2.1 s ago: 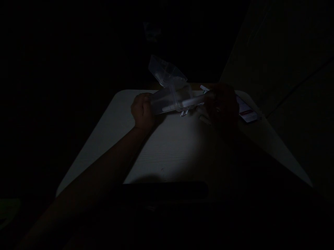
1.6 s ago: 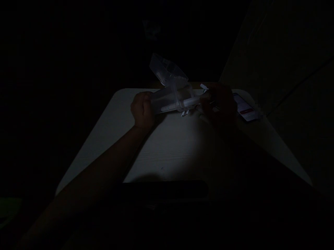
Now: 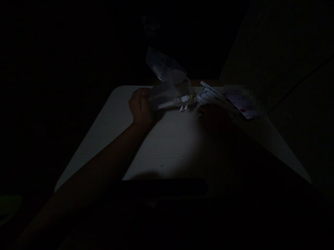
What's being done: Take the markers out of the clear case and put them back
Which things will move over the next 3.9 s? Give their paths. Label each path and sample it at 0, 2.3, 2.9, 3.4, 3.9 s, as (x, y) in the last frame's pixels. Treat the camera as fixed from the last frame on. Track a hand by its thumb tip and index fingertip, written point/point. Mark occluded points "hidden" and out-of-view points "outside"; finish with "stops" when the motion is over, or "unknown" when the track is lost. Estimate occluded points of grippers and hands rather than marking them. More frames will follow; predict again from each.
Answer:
white marker with green end: hidden (196, 94) (178, 102) (169, 104) (169, 104)
right hand: (200, 116)/(197, 113) (215, 85)/(214, 75) (199, 95)/(199, 86) (204, 95)/(199, 90) (197, 114)/(203, 100)

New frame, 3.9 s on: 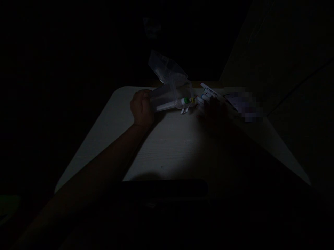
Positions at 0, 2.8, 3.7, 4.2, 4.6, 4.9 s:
white marker with blue end: hidden (209, 88) (179, 102) (173, 105) (168, 106) (169, 106)
right hand: (198, 115)/(203, 101) (213, 87)/(222, 66) (197, 101)/(194, 90) (186, 110)/(176, 95) (181, 121)/(175, 93) (181, 115)/(173, 96)

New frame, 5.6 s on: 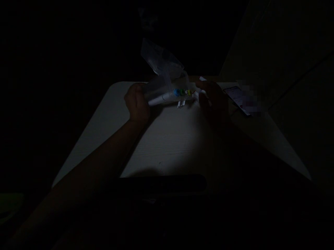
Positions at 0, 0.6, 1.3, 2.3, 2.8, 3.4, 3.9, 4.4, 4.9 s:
white marker with red end: hidden hidden hidden hidden (208, 78) (190, 89) (176, 94) stops
right hand: (200, 93)/(191, 83) (192, 113)/(193, 100) (197, 111)/(188, 107) unknown

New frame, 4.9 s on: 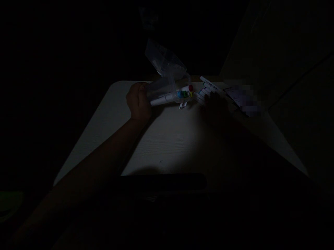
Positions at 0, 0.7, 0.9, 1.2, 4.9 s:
white marker with purple end: hidden hidden (210, 107) (208, 87) hidden
right hand: (202, 106)/(204, 96) (201, 109)/(198, 104) (200, 108)/(197, 98) (204, 96)/(205, 78) unknown

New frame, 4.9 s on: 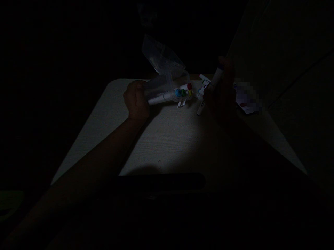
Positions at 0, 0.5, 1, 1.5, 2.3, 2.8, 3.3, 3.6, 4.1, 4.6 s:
white marker with purple end: hidden hidden (210, 90) (210, 90) (210, 84) (210, 79) (182, 89) (172, 93) stops

